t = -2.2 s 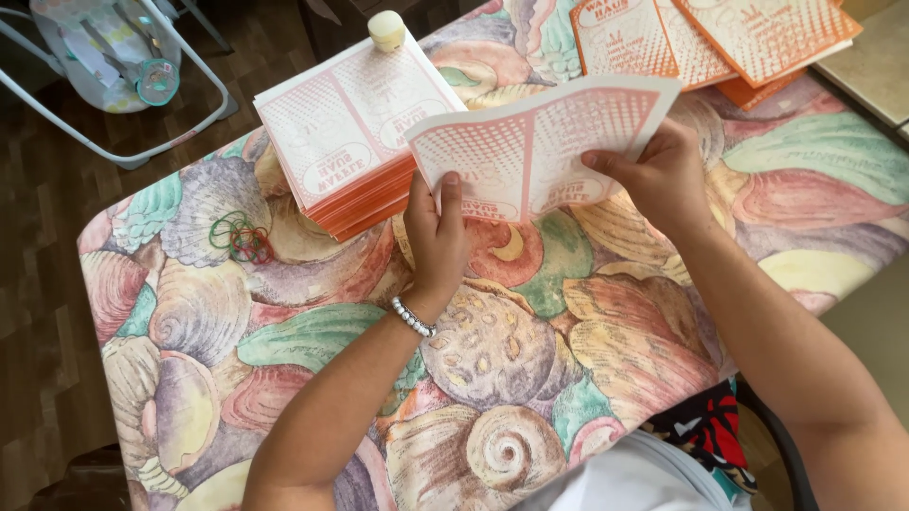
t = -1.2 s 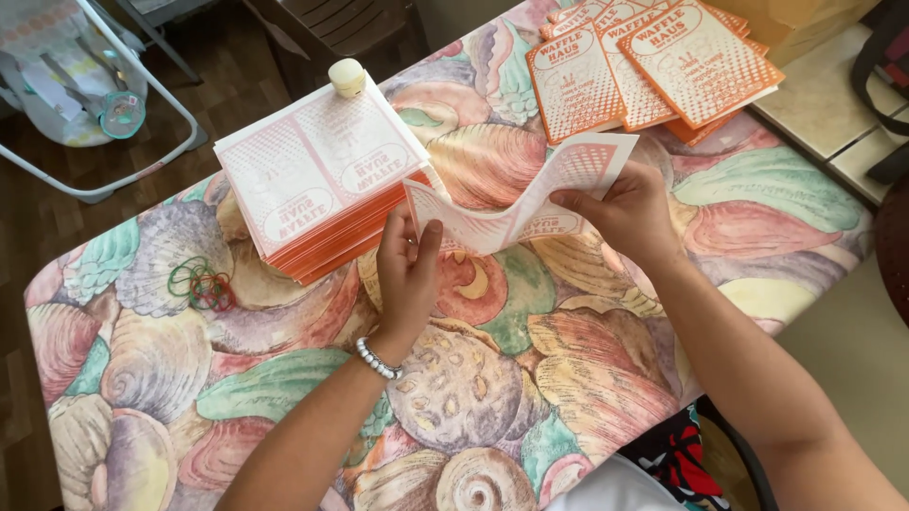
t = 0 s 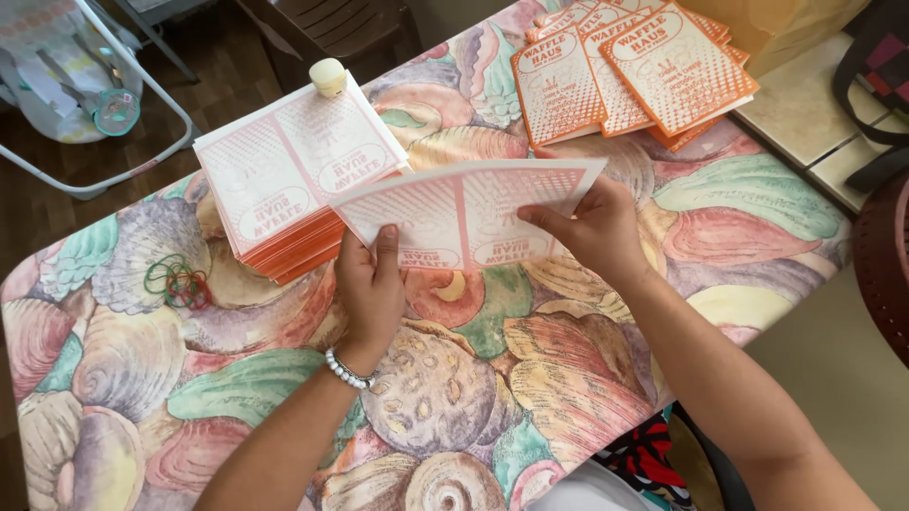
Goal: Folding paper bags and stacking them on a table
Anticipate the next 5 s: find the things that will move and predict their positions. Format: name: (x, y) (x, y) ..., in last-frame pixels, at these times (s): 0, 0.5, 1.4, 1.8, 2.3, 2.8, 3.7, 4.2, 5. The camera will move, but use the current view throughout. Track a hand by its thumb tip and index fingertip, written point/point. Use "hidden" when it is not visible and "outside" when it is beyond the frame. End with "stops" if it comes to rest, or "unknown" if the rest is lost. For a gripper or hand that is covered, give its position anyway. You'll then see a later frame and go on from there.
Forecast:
orange and white Waffle Haus paper bag: (464, 217) (466, 216) (471, 255) (498, 368) (487, 369) (488, 368) (485, 366) (485, 367) (490, 372)
left hand: (391, 227)/(390, 223) (398, 232)/(401, 229) (394, 240)/(401, 263) (371, 329)/(357, 297) (399, 320)/(401, 318) (385, 323)/(393, 322) (398, 323)/(400, 323) (399, 320)/(402, 323) (397, 334)/(395, 347)
right hand: (519, 220)/(531, 178) (519, 212)/(532, 178) (445, 195)/(458, 186) (448, 276)/(448, 274) (438, 307)/(445, 305) (459, 297)/(462, 295) (481, 314)/(455, 308) (474, 316)/(441, 308) (474, 317)/(426, 310)

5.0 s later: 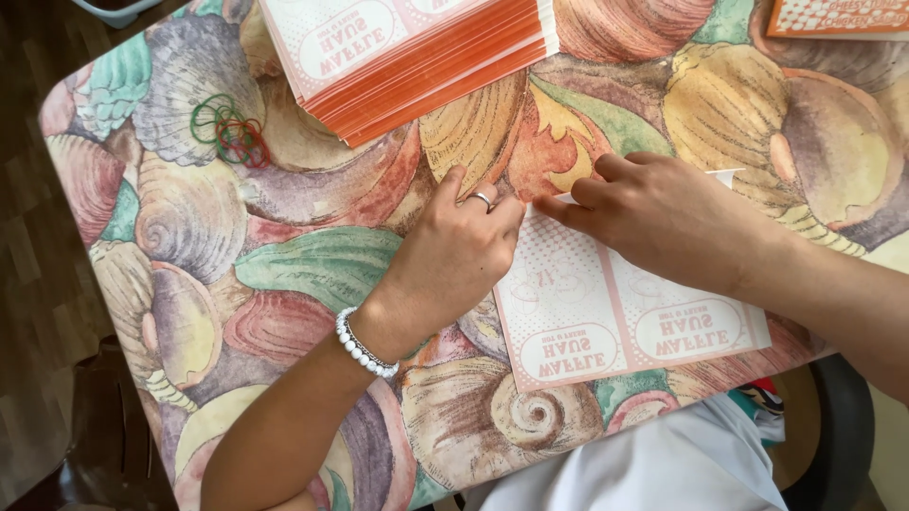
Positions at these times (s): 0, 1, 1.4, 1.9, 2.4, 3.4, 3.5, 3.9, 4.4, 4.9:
left hand: (503, 225)/(497, 241) (515, 235)/(530, 201) (515, 237)/(529, 208) (513, 238)/(530, 204) (530, 243)/(576, 195) (542, 239)/(579, 189) (543, 241)/(579, 189) (555, 246)/(580, 191) (513, 243)/(544, 200) (519, 228)/(544, 209)
right hand: (602, 213)/(539, 198) (603, 209)/(585, 204) (636, 199)/(630, 200) (636, 202)/(634, 188) (628, 202)/(639, 187) (677, 184)/(680, 178) (680, 182)/(685, 180) (733, 182)/(713, 170) (700, 187)/(694, 187) (593, 206)/(590, 211)

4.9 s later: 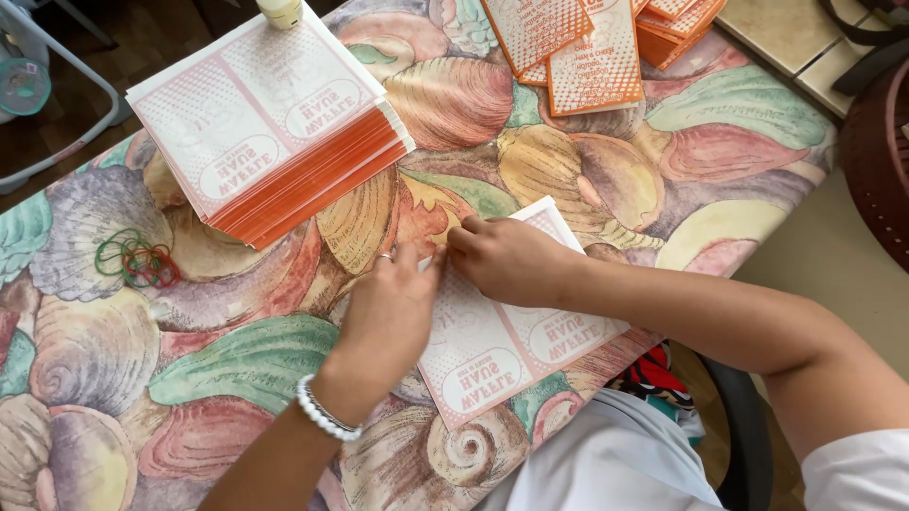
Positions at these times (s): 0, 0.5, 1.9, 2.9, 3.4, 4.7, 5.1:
orange and white Waffle Haus paper bag: (506, 317) (505, 309) (463, 186) (509, 278) (494, 289) (502, 281) (504, 282)
left hand: (415, 284)/(433, 266) (442, 290)/(435, 270) (418, 221)/(421, 237) (452, 259)/(462, 269) (389, 272)/(373, 256) (410, 286)/(395, 235) (412, 287)/(397, 232)
right hand: (468, 255)/(469, 259) (556, 214)/(530, 220) (678, 118)/(672, 56) (398, 209)/(397, 215) (394, 226)/(390, 215) (425, 228)/(430, 232) (427, 229)/(440, 236)

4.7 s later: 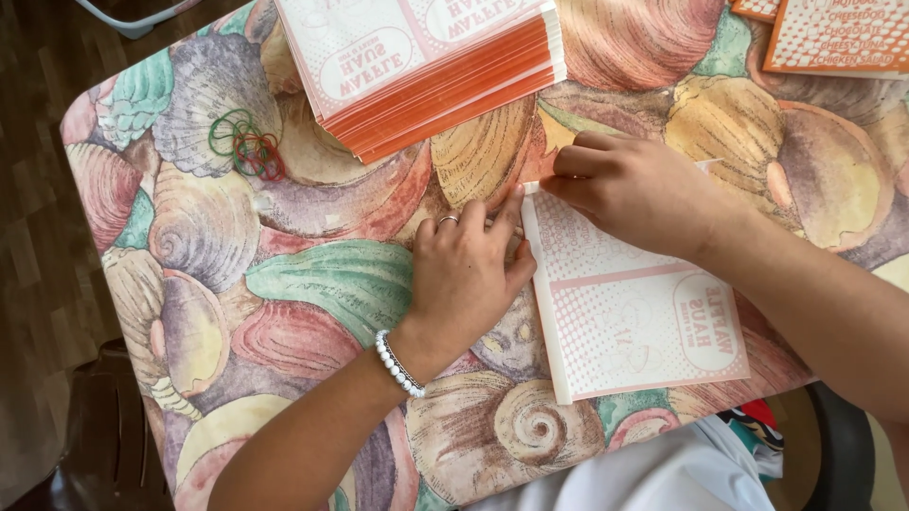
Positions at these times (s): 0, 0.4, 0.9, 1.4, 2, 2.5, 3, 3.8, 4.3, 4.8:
left hand: (521, 250)/(520, 189) (524, 253)/(525, 186) (530, 245)/(521, 186) (530, 242)/(518, 185) (543, 239)/(569, 179) (555, 222)/(578, 176) (569, 228)/(587, 181) (596, 220)/(617, 169) (595, 208)/(605, 181) (564, 216)/(560, 178)
right hand: (560, 190)/(564, 195) (561, 191)/(572, 202) (570, 197)/(557, 196) (570, 193)/(584, 194) (616, 187)/(626, 193) (631, 192)/(622, 186) (674, 181)/(684, 175) (687, 192)/(648, 162) (679, 171)/(670, 181) (719, 159)/(696, 189)

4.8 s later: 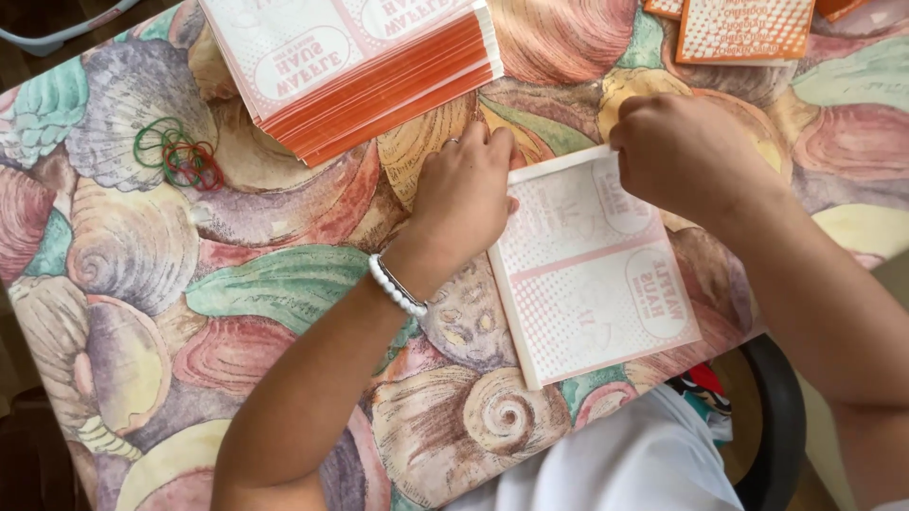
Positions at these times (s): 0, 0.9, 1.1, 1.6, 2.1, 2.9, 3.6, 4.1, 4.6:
orange and white Waffle Haus paper bag: (585, 257) (595, 88) (594, 96) (583, 137) (546, 181) (549, 134) (562, 164) (566, 166) (567, 181)
left hand: (512, 205)/(505, 168) (511, 125)/(514, 101) (500, 130)/(501, 106) (476, 93)/(475, 100) (521, 107)/(552, 70) (494, 91)/(468, 91) (540, 128)/(500, 72) (537, 122)/(538, 96) (545, 131)/(555, 105)
right hand: (645, 142)/(629, 171) (635, 58)/outside (636, 73)/(647, 27) (634, 88)/(628, 86) (548, 186)/outside (580, 108)/outside (586, 102)/(618, 102) (604, 92)/(633, 90) (604, 115)/(641, 112)

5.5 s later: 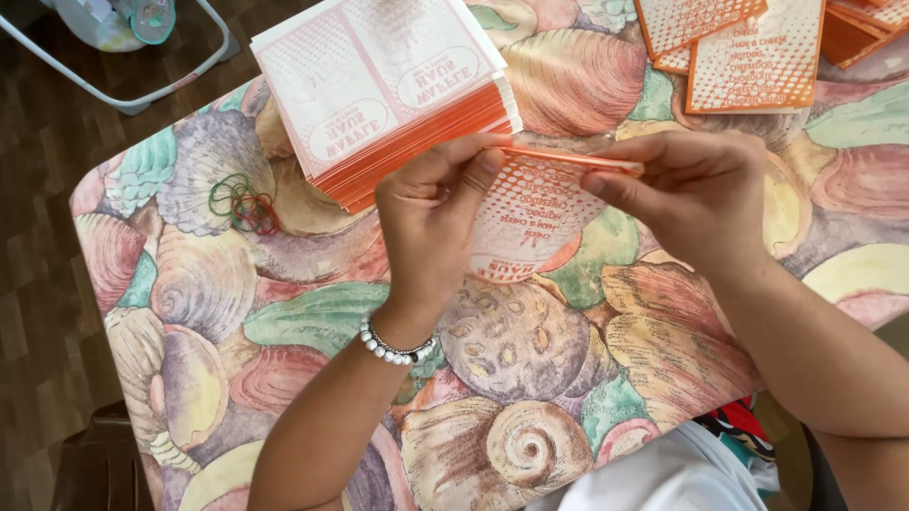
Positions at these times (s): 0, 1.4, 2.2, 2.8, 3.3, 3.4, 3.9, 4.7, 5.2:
orange and white Waffle Haus paper bag: (537, 210) (500, 213) (561, 188) (567, 216) (594, 208) (623, 206) (618, 173) (581, 231) (576, 227)
left hand: (499, 155)/(504, 137) (467, 159)/(473, 150) (504, 169)/(505, 156) (495, 158)/(493, 144) (522, 181)/(520, 170) (539, 194)/(540, 182) (513, 197)/(510, 196) (487, 253)/(500, 238) (527, 285)/(524, 264)
right hand: (589, 183)/(601, 161) (588, 262)/(573, 202) (636, 173)/(651, 166) (649, 149)/(658, 130) (672, 115)/(675, 123) (668, 87)/(675, 92) (535, 214)/(543, 216) (533, 297)/(538, 303) (547, 302)/(544, 295)

